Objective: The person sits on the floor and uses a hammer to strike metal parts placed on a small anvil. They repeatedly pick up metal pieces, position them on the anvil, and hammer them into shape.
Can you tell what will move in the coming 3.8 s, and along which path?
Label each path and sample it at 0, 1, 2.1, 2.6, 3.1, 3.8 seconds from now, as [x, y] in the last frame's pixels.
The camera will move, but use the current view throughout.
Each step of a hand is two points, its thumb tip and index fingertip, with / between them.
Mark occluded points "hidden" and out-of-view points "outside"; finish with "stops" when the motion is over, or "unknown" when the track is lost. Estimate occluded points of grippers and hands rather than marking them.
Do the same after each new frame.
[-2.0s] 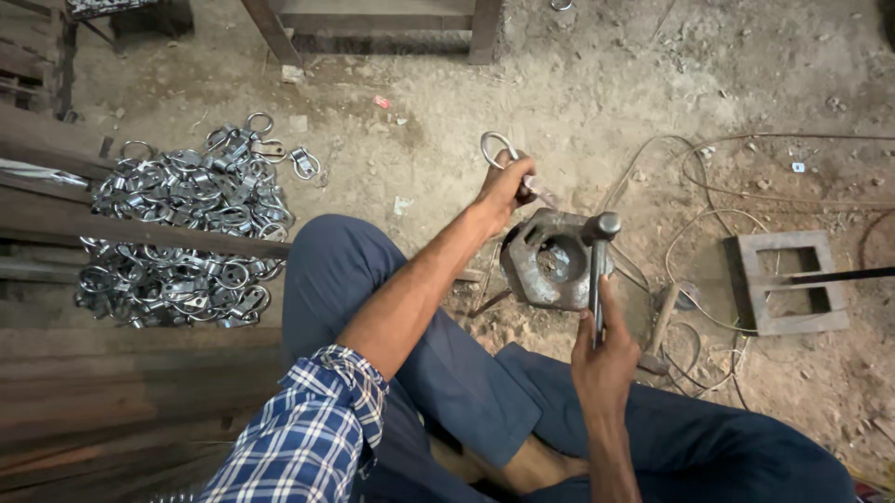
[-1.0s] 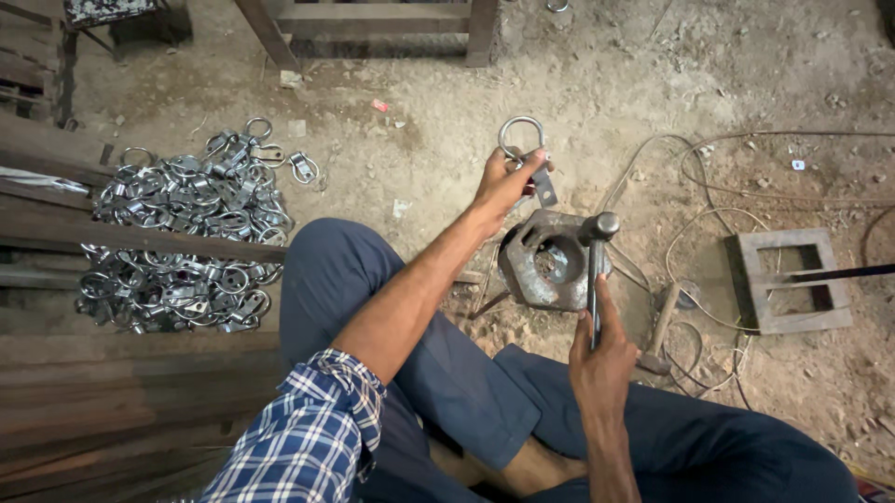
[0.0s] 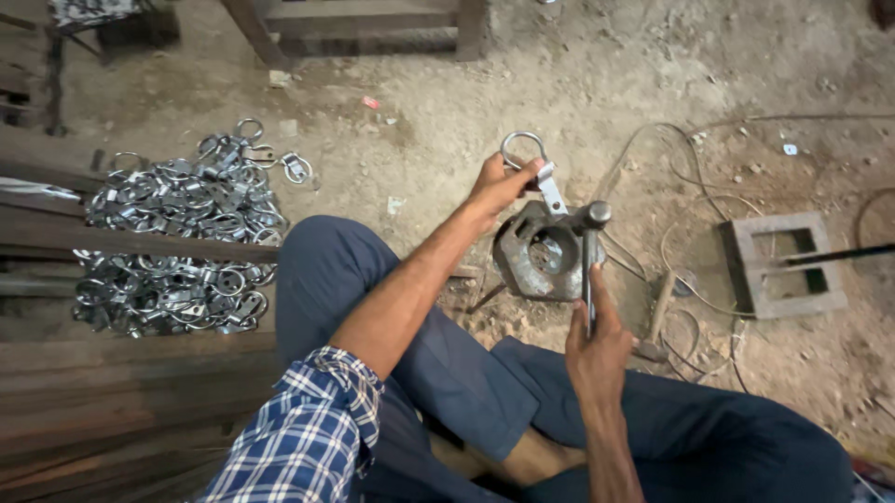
steel ring latch with flat plate: [540, 170] [549, 186] [536, 176] [536, 175] [459, 162] outside
left hand: [540, 163]/[531, 168] [545, 173]/[533, 176] [537, 171]/[523, 170] [536, 174]/[519, 170] [465, 159]/[447, 157] outside

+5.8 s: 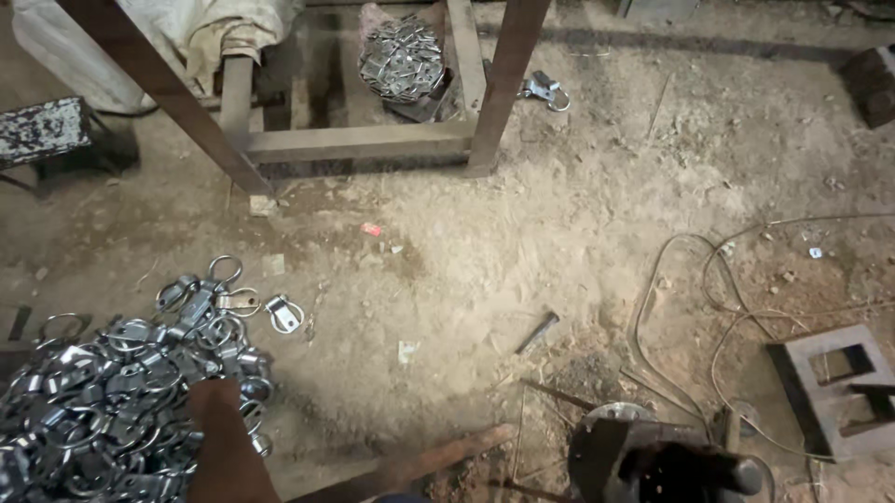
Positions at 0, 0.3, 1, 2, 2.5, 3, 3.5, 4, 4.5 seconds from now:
steel-handled hammer: hidden [751, 447] [678, 419] [735, 501] outside outside [725, 502] outside outside
steel ring latch with flat plate: hidden hidden [387, 238] [641, 457] [651, 400] [597, 389] [625, 383] [608, 391] [595, 386]
left hand: [235, 383]/[223, 389] [292, 295]/[283, 297] [338, 223]/[337, 223] [678, 475]/[660, 444] [654, 432]/[634, 390] [609, 378]/[587, 376] [618, 376]/[612, 354] [615, 371]/[586, 381] [599, 379]/[544, 371]

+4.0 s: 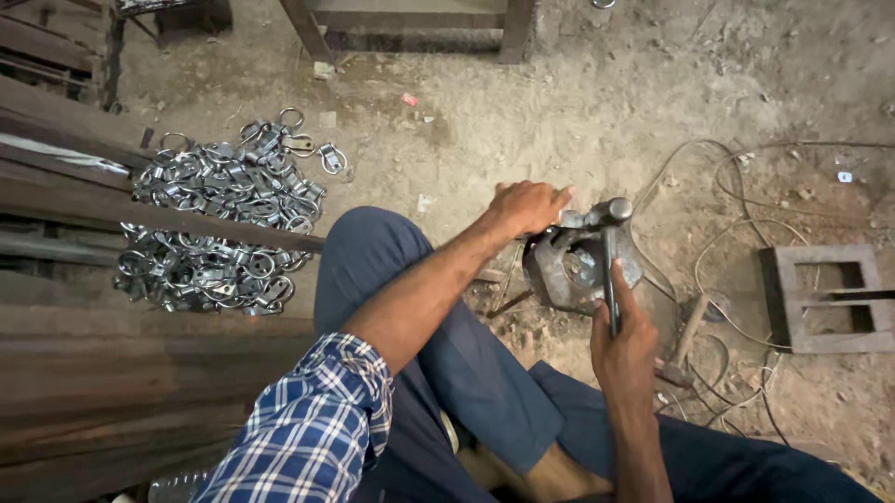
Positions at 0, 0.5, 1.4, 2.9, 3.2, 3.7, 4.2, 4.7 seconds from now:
steel-handled hammer: [610, 253] [616, 254] [619, 255] [624, 262] [622, 260] [624, 264] [646, 261] [622, 271]
steel ring latch with flat plate: [564, 219] [555, 218] [559, 210] [570, 203] [572, 200] [594, 191] [608, 203] [606, 201]
left hand: [569, 196]/[548, 217] [557, 206]/[515, 210] [545, 232]/[560, 196] [548, 211]/[570, 176] [564, 205]/[554, 175] [598, 204]/[588, 183] [607, 196]/[606, 193] [606, 196]/[602, 191]
right hand: [603, 305]/[622, 263] [607, 307]/[627, 264] [611, 308]/[630, 264] [613, 307]/[633, 267] [613, 306]/[631, 265] [612, 309]/[632, 269] [628, 307]/[655, 269] [612, 312]/[631, 272]

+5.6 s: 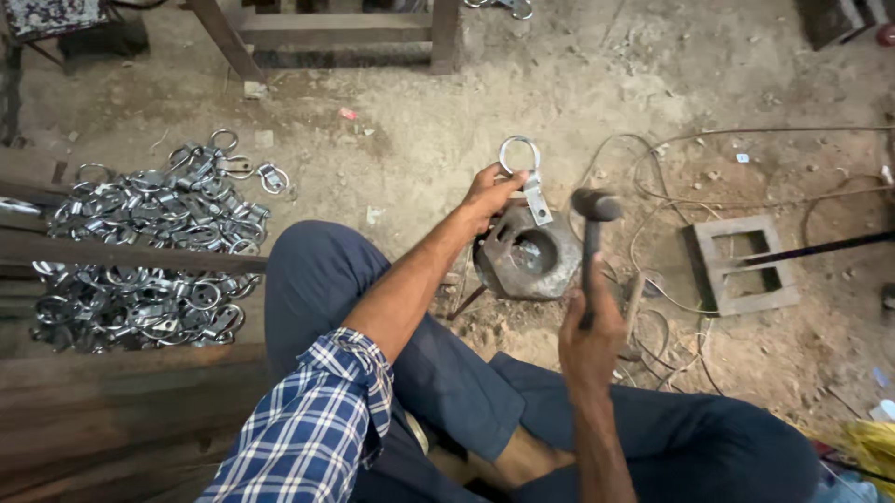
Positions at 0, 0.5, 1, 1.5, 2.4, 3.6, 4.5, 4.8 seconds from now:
steel-handled hammer: [592, 249] [565, 249] [579, 245] [599, 278] [653, 310] [645, 289] [601, 314] [638, 329]
steel ring latch with flat plate: [530, 182] [531, 185] [541, 183] [522, 176] [492, 165] [461, 195] [465, 214] [472, 211]
left hand: [523, 176]/[522, 175] [527, 178]/[529, 173] [537, 176]/[535, 168] [515, 169]/[512, 172] [483, 162]/[483, 157] [446, 185]/[464, 189] [448, 195]/[460, 201] [460, 196]/[469, 202]
right hand: [577, 293]/[600, 253] [564, 287]/[575, 247] [567, 278]/[589, 250] [600, 296]/[608, 277] [652, 308]/[648, 310] [647, 289]/[647, 285] [600, 326]/[604, 317] [593, 338]/[611, 332]

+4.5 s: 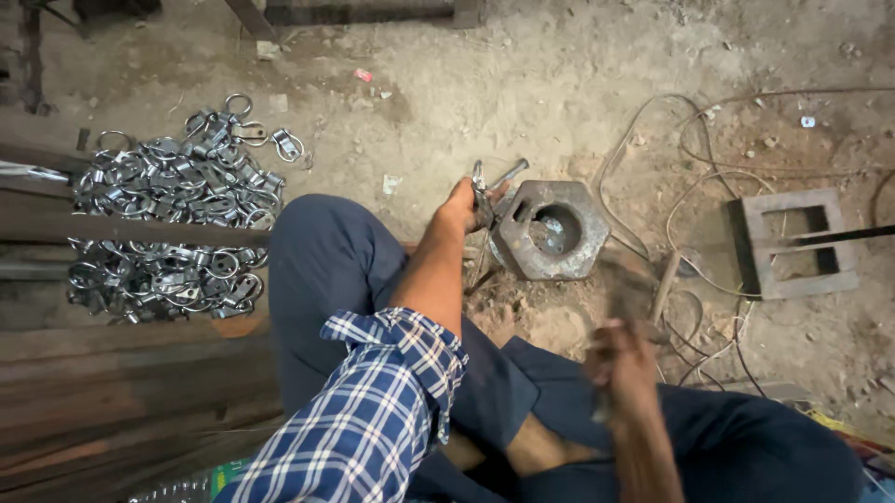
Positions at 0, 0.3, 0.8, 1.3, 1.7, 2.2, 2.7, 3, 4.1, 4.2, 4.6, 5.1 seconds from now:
steel-handled hammer: [622, 314] [661, 332] [605, 337] [604, 332] [652, 300] [645, 298] [654, 286] [663, 267] [606, 231] [612, 228] [598, 226] [601, 224]
steel ring latch with flat plate: [481, 196] [490, 192] [485, 192] [473, 189] [469, 99] [546, 226] [552, 210] [555, 220] stops
left hand: [465, 175]/[476, 181] [477, 176]/[486, 182] [477, 172]/[492, 178] [461, 159]/[478, 168] [469, 96]/[460, 102] [539, 236]/[550, 235] [545, 253]/[528, 246] [540, 257]/[538, 246] [550, 270]/[527, 198] stops
right hand: [620, 327]/[626, 318] [612, 340]/[632, 333] [585, 363]/[620, 332] [600, 362]/[611, 332] [640, 328]/[658, 295] [629, 323]/[629, 296] [620, 320]/[674, 294] [623, 320]/[669, 283] [599, 276]/[623, 238] [602, 276]/[629, 234] [594, 274]/[613, 228] [581, 283]/[612, 226]

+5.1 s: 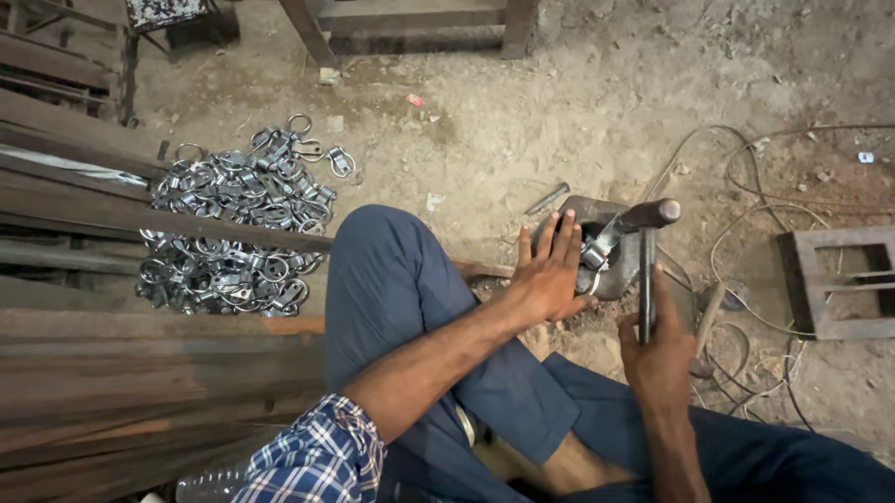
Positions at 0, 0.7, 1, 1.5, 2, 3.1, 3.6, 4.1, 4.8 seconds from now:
steel-handled hammer: [647, 257] [646, 260] [646, 261] [633, 266] [608, 269] [604, 274] [604, 257] [618, 256] [651, 254]
left hand: [592, 303]/[573, 226] [593, 305]/[573, 228] [591, 306]/[574, 230] [593, 312]/[544, 208] [597, 306]/[544, 208] [592, 294]/[541, 212] [589, 297]/[560, 215] [573, 291]/[549, 208] [582, 288]/[563, 210]
right hand: [626, 317]/[660, 262] [616, 331]/[658, 269] [619, 328]/[657, 267] [627, 319]/[647, 273] [593, 355]/[649, 289] [703, 315]/[681, 300] [604, 298]/[614, 281] [630, 299]/[610, 312] [655, 289]/[637, 298]

